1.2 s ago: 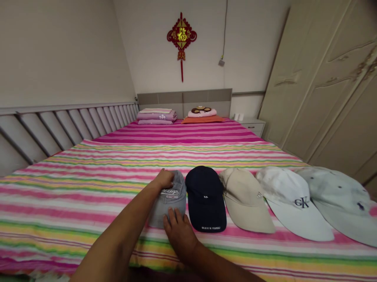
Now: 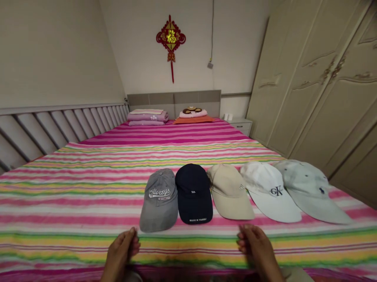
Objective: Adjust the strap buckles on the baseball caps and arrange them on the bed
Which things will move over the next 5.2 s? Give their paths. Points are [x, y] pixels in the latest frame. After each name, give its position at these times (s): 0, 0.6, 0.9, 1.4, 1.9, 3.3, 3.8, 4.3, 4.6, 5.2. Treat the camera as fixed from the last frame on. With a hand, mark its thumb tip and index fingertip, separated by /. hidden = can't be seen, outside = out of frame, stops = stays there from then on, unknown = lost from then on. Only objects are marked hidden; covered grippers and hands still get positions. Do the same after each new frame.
right hand: [237, 222]/[240, 228] [237, 213]/[240, 223] [258, 214]/[259, 224] [275, 213]/[282, 215] [312, 218]/[320, 226] unknown

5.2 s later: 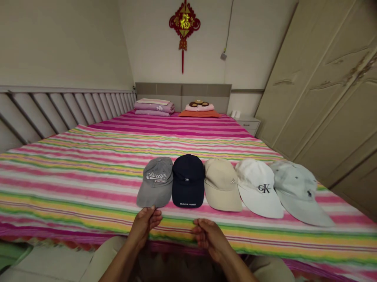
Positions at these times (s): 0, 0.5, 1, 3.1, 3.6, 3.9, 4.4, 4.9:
left hand: [156, 206]/[155, 210] [153, 208]/[152, 209] [151, 206]/[151, 209] [152, 205]/[151, 209] [179, 256]/[176, 256] unknown
right hand: [197, 217]/[196, 221] [214, 209]/[213, 212] [219, 204]/[215, 208] [295, 221]/[303, 224] unknown

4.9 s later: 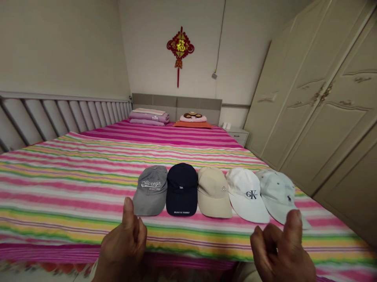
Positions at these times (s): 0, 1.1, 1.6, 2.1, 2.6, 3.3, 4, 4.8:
gray baseball cap: [151, 190] [151, 190] [157, 206] [199, 260] [185, 281] outside outside outside
left hand: [142, 224]/[127, 198] [144, 213]/[143, 214] [150, 234]/[148, 220] outside/[163, 279] [177, 242]/[180, 242] [182, 275]/[184, 261] [182, 266]/[184, 257] [182, 263]/[192, 253]

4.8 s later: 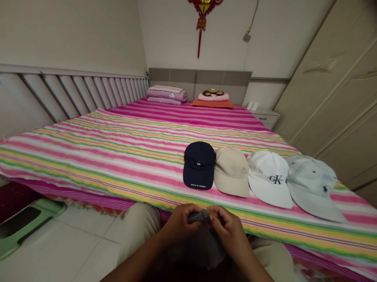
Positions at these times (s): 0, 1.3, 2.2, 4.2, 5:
gray baseball cap: [199, 243] [196, 239] [201, 240] [167, 168] [148, 162]
navy baseball cap: [199, 165] [199, 165] [199, 165] [199, 165] [207, 172]
left hand: [198, 223]/[207, 218] [203, 223]/[206, 211] [202, 220]/[198, 215] [150, 177]/[147, 177] [134, 179]/[131, 176]
right hand: [210, 213]/[205, 211] [210, 213]/[204, 208] [207, 214]/[208, 223] [208, 185]/[210, 188] [218, 200]/[220, 199]

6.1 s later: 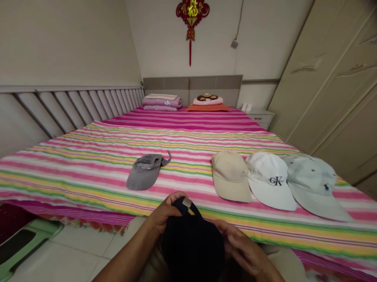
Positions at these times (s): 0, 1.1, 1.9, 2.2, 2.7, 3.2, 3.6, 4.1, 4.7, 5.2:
navy baseball cap: [193, 243] [200, 250] [188, 238] [189, 229] [158, 170] [143, 170] stops
beige baseball cap: [231, 176] [231, 176] [231, 176] [231, 176] [231, 176] [231, 176] [231, 176] [212, 186] [199, 239] [205, 250]
left hand: [184, 215]/[185, 200] [195, 211]/[192, 212] [168, 198]/[172, 199] [159, 236]/[166, 227] [141, 176]/[141, 169] [132, 174]/[133, 170] [130, 170]/[127, 168] [174, 181]/[185, 185] [194, 204]/[193, 200] [200, 218]/[198, 216]
right hand: [225, 236]/[209, 224] [210, 209]/[215, 219] [211, 207]/[210, 203] [213, 191]/[213, 189] [215, 199]/[209, 199] [226, 211]/[224, 210] [236, 196]/[240, 197] [223, 212]/[221, 205] [235, 216]/[217, 209] [208, 212]/[215, 224]

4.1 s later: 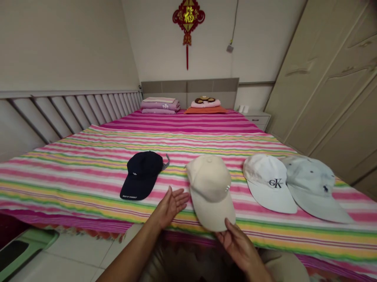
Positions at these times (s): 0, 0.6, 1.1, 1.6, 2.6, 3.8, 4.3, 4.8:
beige baseball cap: [211, 191] [198, 249] [205, 261] [200, 253] [199, 224] [141, 172] stops
white CK baseball cap: [269, 183] [269, 183] [269, 183] [269, 183] [269, 183] [269, 183] [236, 177] [217, 233]
left hand: [173, 186]/[184, 190] [193, 210]/[193, 205] [200, 225]/[198, 223] [191, 207]/[181, 214] [170, 245]/[176, 235] [120, 188]/[118, 190] [178, 204]/[180, 204] [186, 201]/[188, 196]
right hand: [224, 217]/[222, 210] [236, 222]/[217, 214] [208, 219]/[215, 231] [229, 201]/[227, 209] [231, 188]/[225, 183] [279, 210]/[285, 214] [243, 211]/[247, 210] [231, 253]/[232, 249]

